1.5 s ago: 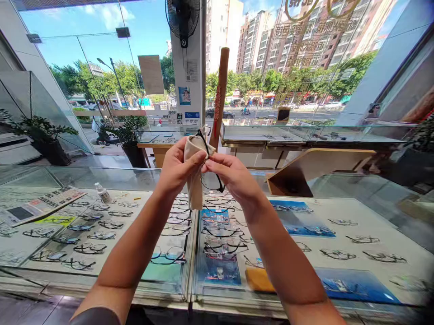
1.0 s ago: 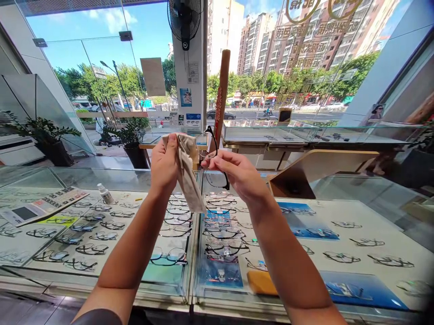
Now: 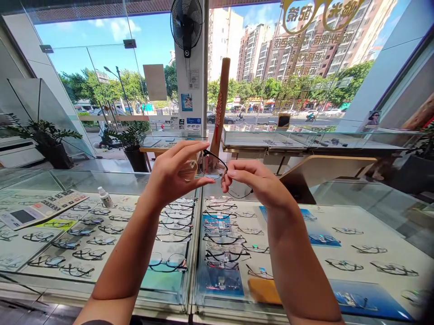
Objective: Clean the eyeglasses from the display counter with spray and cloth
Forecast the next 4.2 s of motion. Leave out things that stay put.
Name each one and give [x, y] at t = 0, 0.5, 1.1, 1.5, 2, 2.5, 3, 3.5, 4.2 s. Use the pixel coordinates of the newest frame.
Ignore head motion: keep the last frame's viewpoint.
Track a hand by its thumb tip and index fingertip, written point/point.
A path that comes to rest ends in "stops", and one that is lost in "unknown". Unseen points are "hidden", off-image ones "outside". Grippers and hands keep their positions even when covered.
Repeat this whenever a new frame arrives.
black half-rim eyeglasses: [224, 172] [214, 145] [213, 140] [212, 141] [214, 141] [216, 142] stops
beige cleaning cloth: [188, 170] [173, 159] [172, 158] [171, 160] [173, 158] [176, 158] stops
left hand: [216, 183]/[212, 145] [204, 159]/[184, 132] [201, 154]/[184, 133] [198, 151]/[182, 135] [199, 153]/[186, 137] [202, 153]/[188, 138] [203, 155]/[190, 140] stops
right hand: [223, 171]/[231, 188] [235, 160]/[241, 140] [231, 154]/[243, 134] [232, 154]/[239, 138] [232, 155]/[239, 137] [234, 155]/[241, 137] [236, 155]/[244, 135] stops

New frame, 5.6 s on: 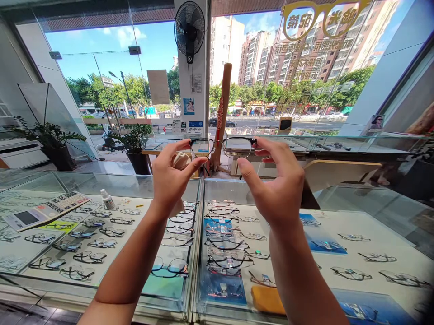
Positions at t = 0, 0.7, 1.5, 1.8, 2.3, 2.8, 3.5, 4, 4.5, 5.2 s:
black half-rim eyeglasses: [221, 145] [221, 146] [217, 146] [215, 145] [217, 148] [219, 150] [220, 148] [219, 150] [217, 153] [221, 168]
beige cleaning cloth: [180, 162] [181, 164] [181, 164] [178, 164] [179, 167] [181, 167] [183, 166] [184, 174] [186, 181] [182, 177]
left hand: [208, 158]/[193, 143] [208, 158]/[195, 140] [207, 158]/[189, 136] [204, 158]/[179, 133] [207, 163]/[179, 135] [209, 164]/[182, 136] [210, 162]/[186, 134] [212, 168]/[180, 138] [204, 163]/[183, 140] [212, 178]/[198, 141]
right hand: [241, 160]/[248, 141] [240, 162]/[249, 141] [240, 166]/[245, 139] [239, 164]/[246, 134] [255, 149]/[250, 141] [259, 148]/[250, 144] [259, 149]/[254, 145] [258, 149]/[252, 147] [255, 148]/[250, 149] [235, 161]/[230, 161]

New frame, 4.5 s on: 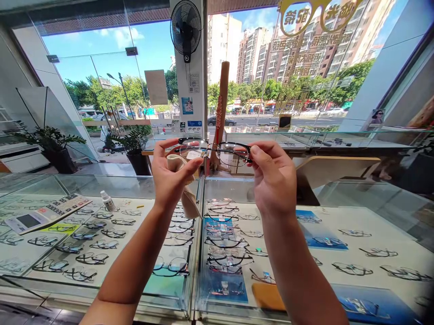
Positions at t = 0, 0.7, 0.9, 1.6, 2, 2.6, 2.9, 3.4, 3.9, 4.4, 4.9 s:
black half-rim eyeglasses: [214, 152] [217, 167] [217, 168] [208, 158] [204, 161] [211, 193] [202, 197] [185, 196] stops
beige cleaning cloth: [183, 181] [179, 177] [181, 178] [183, 199] [181, 199] [173, 210] [171, 212] hidden hidden hidden [127, 207]
left hand: [201, 162]/[180, 140] [209, 177]/[194, 140] [212, 180]/[201, 141] [220, 164]/[212, 171] [216, 163]/[205, 168] [197, 190]/[199, 192] [190, 193]/[191, 194] [183, 193]/[183, 192] [184, 195]/[182, 193] [152, 195]/[157, 189] [142, 224]/[142, 212]
right hand: [251, 147]/[247, 148] [231, 160]/[227, 159] [223, 167]/[222, 172] [217, 163]/[213, 168] [212, 169]/[206, 169] [237, 169]/[245, 169] [232, 166]/[245, 167] [232, 170]/[278, 193] [228, 172]/[273, 192] [226, 173]/[270, 198] [211, 229]/[271, 259]

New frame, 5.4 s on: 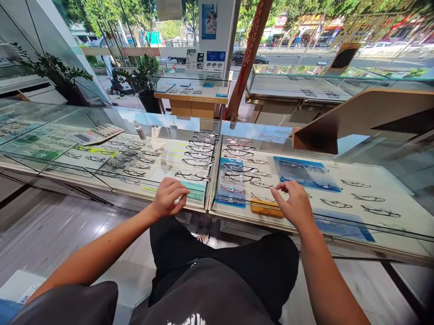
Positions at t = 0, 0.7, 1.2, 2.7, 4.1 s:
white display drawer: [159, 204] [161, 203] [160, 225] stops
dark-framed eyeglasses: [237, 178] [237, 178] [237, 178] [217, 231] hidden
thin dark-framed eyeglasses: [237, 168] [237, 168] [237, 168] [223, 222] hidden
left hand: [186, 197]/[189, 195] [174, 201]/[171, 207] [172, 241]/[167, 239] [211, 218]/[207, 219] unknown

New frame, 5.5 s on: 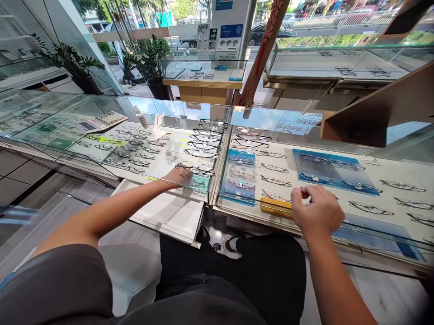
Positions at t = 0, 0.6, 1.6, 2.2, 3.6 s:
thin wire-rim eyeglasses: [250, 144] [250, 144] [246, 142] [258, 157] [185, 199]
left hand: [189, 179]/[189, 180] [192, 195]/[185, 196] [185, 206]/[190, 207] [246, 168]/[246, 162] [174, 201]/[175, 206]
right hand: [298, 189]/[299, 198] [287, 176]/[289, 182] [251, 158]/[253, 151] [296, 132]/[307, 145] [283, 133]/[301, 131]

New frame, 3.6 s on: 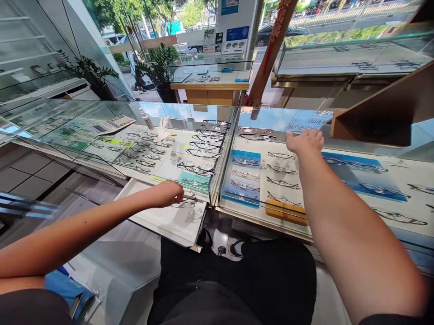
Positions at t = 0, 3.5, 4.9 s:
left hand: [176, 201]/[177, 206] [197, 189]/[196, 188] [252, 138]/[248, 136]

